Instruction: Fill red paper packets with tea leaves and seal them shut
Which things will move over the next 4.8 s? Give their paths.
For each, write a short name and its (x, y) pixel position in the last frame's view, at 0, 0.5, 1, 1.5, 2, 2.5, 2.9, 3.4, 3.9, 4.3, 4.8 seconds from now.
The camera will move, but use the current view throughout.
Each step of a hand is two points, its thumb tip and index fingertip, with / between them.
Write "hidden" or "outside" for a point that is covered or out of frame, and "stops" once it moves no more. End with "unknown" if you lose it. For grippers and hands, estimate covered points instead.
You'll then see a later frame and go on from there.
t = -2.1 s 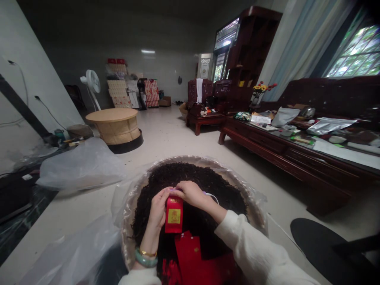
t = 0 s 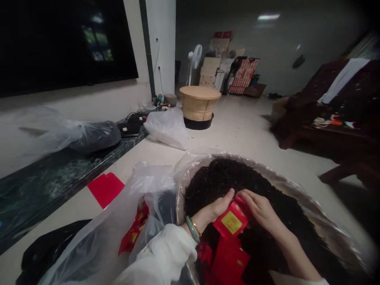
red packet with gold label: (230, 257) (230, 257) (231, 250) (246, 234) (241, 224) (232, 220) (230, 219) (237, 211) (232, 211) (241, 210) (240, 204)
spare flat red packets: hidden hidden hidden hidden (237, 237) (224, 232) (223, 230) (219, 238) stops
right hand: (238, 194)/(240, 205) (221, 172)/(210, 171) (242, 236)/(239, 231) (268, 217)/(252, 216) (251, 215)/(250, 205) (247, 215)/(246, 204) (246, 212)/(244, 210) (246, 213)/(241, 213) (247, 212)/(243, 213) (237, 210)/(241, 226) (255, 203)/(236, 201)

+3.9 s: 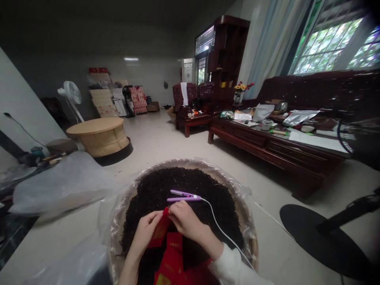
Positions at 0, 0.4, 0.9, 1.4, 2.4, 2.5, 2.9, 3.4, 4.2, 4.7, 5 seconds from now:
red packet with gold label: (161, 227) (166, 219) (165, 214) (160, 220) (147, 217) (148, 216) (144, 214) (148, 211) (159, 201) stops
left hand: (164, 212)/(166, 216) (163, 212)/(166, 217) (158, 218)/(164, 203) (158, 223)/(161, 209) (152, 219)/(147, 207) (153, 218)/(147, 206) (150, 217)/(144, 205) (153, 215)/(147, 203) (163, 203)/(156, 194) stops
right hand: (170, 216)/(168, 220) (163, 223)/(172, 233) (166, 207)/(160, 215) (165, 206)/(158, 224) (166, 226)/(167, 201) (158, 220)/(159, 198) (164, 227)/(163, 213) (164, 212)/(166, 206) (173, 169)/(160, 174) (164, 194)/(156, 195) (162, 196)/(156, 193)

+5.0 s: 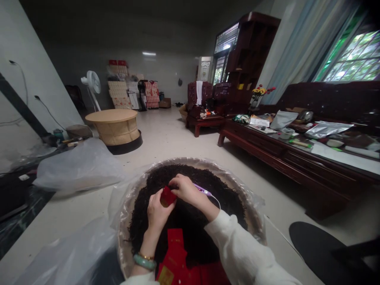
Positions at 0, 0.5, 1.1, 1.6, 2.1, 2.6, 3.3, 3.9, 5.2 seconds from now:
red packet with gold label: (168, 196) (166, 199) (162, 202) (163, 202) (166, 203) (173, 204) (173, 196) (170, 198) (157, 208)
left hand: (173, 199)/(164, 189) (171, 199)/(165, 190) (170, 201)/(161, 192) (168, 205)/(163, 187) (169, 207)/(167, 196) (168, 196)/(173, 197) (166, 189)/(170, 190) (172, 204)/(172, 198) (162, 208)/(154, 194)
right hand: (173, 191)/(168, 187) (166, 192)/(161, 185) (191, 232)/(187, 202) (192, 217)/(186, 205) (192, 187)/(188, 189) (180, 172)/(174, 177) (170, 197)/(171, 194) (172, 189)/(174, 190) (171, 225)/(173, 209)

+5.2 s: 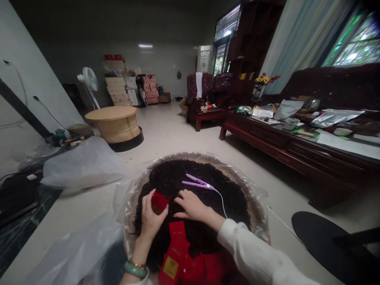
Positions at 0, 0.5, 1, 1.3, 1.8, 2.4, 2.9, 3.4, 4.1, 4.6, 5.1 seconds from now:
red packet with gold label: (159, 203) (167, 199) (169, 202) (166, 202) (168, 208) (164, 192) (175, 191) (175, 191) (174, 191) (176, 198) (176, 196)
left hand: (164, 202)/(156, 189) (171, 197)/(164, 191) (165, 197)/(166, 191) (161, 193)/(162, 192) (163, 201)/(165, 205) (162, 188)/(163, 190) (174, 186)/(175, 187) (173, 187)/(174, 188) (172, 187)/(173, 176) (175, 187)/(173, 185) (174, 190)/(174, 187)
right hand: (174, 218)/(175, 203) (195, 177)/(186, 186) (182, 194)/(179, 189) (185, 203)/(181, 189) (191, 212)/(183, 201) (192, 188)/(187, 179) (179, 180)/(171, 170) (178, 177)/(173, 176) (176, 187)/(176, 188) (179, 184)/(181, 186) (177, 192)/(181, 195)

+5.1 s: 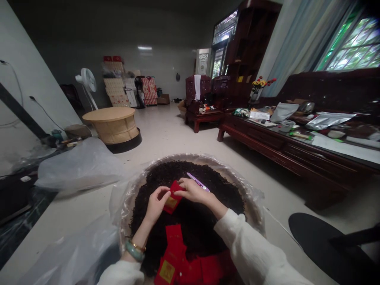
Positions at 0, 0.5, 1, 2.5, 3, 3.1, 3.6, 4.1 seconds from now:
left hand: (171, 192)/(171, 189) (169, 204)/(170, 198) (169, 201)/(165, 199) (170, 194)/(172, 196) (171, 193)/(176, 195) (172, 192)/(176, 194) (169, 191)/(174, 193) (170, 194)/(173, 195)
right hand: (174, 194)/(178, 197) (174, 207)/(172, 202) (172, 207)/(178, 198) (182, 212)/(185, 206) (192, 172)/(191, 171) (185, 170)/(184, 166) (186, 175)/(183, 172) (176, 190)/(174, 189)

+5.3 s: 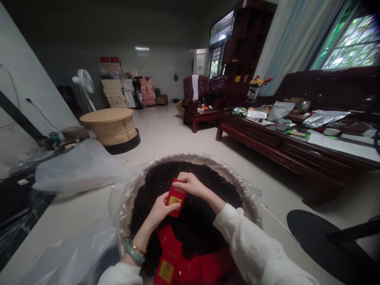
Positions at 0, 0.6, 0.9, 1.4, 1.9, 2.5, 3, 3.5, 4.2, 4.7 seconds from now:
purple heat sealer: (188, 181) (188, 181) (188, 181) (188, 181) (190, 180) (181, 192) (171, 197) (173, 196) stops
red packet with gold label: (176, 199) (175, 205) (175, 204) (176, 214) (175, 210) (171, 209) (172, 213) stops
left hand: (181, 204)/(178, 194) (174, 194)/(177, 193) (174, 193)/(175, 194) (186, 206)/(182, 203) (184, 208)/(180, 202) (180, 205)/(176, 200) (181, 208)/(176, 202) (170, 192)/(172, 190) (175, 198)/(179, 202) (172, 197)/(179, 202)
right hand: (171, 186)/(179, 191) (170, 192)/(182, 194) (173, 188)/(174, 183) (166, 191)/(175, 194) (190, 187)/(192, 181) (186, 197)/(181, 186) (177, 198)/(178, 200) (178, 197)/(175, 197) (175, 191)/(176, 193) (170, 194)/(174, 198)

